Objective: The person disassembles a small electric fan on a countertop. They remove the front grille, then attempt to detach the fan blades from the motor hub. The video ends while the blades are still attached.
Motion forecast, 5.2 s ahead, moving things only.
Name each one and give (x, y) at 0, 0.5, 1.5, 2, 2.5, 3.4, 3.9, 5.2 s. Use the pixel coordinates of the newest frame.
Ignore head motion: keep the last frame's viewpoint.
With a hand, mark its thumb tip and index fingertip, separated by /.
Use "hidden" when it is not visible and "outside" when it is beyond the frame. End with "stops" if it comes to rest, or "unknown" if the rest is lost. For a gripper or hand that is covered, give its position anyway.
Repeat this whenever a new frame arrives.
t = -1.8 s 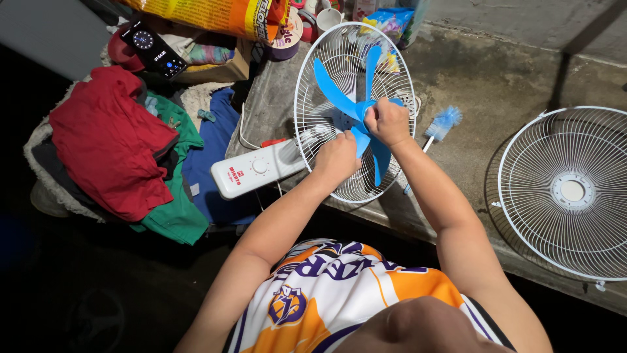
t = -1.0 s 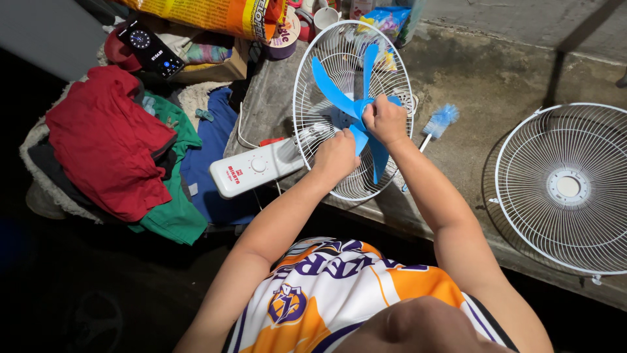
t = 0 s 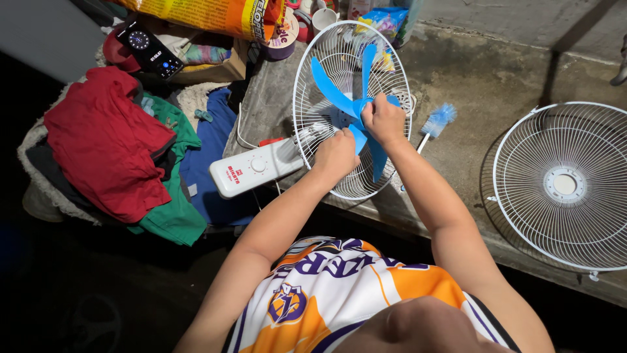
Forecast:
white electric fan with blue blades: (357, 111) (356, 112) (345, 111) (341, 113) (341, 113) (344, 108) (346, 107) (351, 113)
left hand: (356, 158)/(344, 137) (352, 158)/(341, 137) (331, 147)/(324, 134) (326, 142)/(320, 129) (325, 128)/(329, 113) (345, 149)/(333, 131) (343, 147)/(325, 129) (337, 142)/(329, 126)
right hand: (368, 104)/(377, 106) (368, 104)/(377, 106) (354, 117)/(359, 105) (355, 124)/(352, 106) (358, 124)/(349, 108) (360, 120)/(353, 102) (355, 118)/(353, 100) (360, 121)/(362, 106)

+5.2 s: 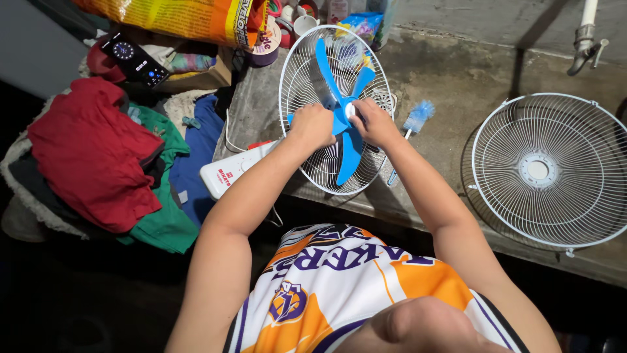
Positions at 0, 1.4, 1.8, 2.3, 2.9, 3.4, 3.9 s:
right hand: (352, 119)/(353, 104) (350, 113)/(358, 110) (356, 109)/(362, 109) (358, 108)/(364, 110) (359, 108)/(366, 109) stops

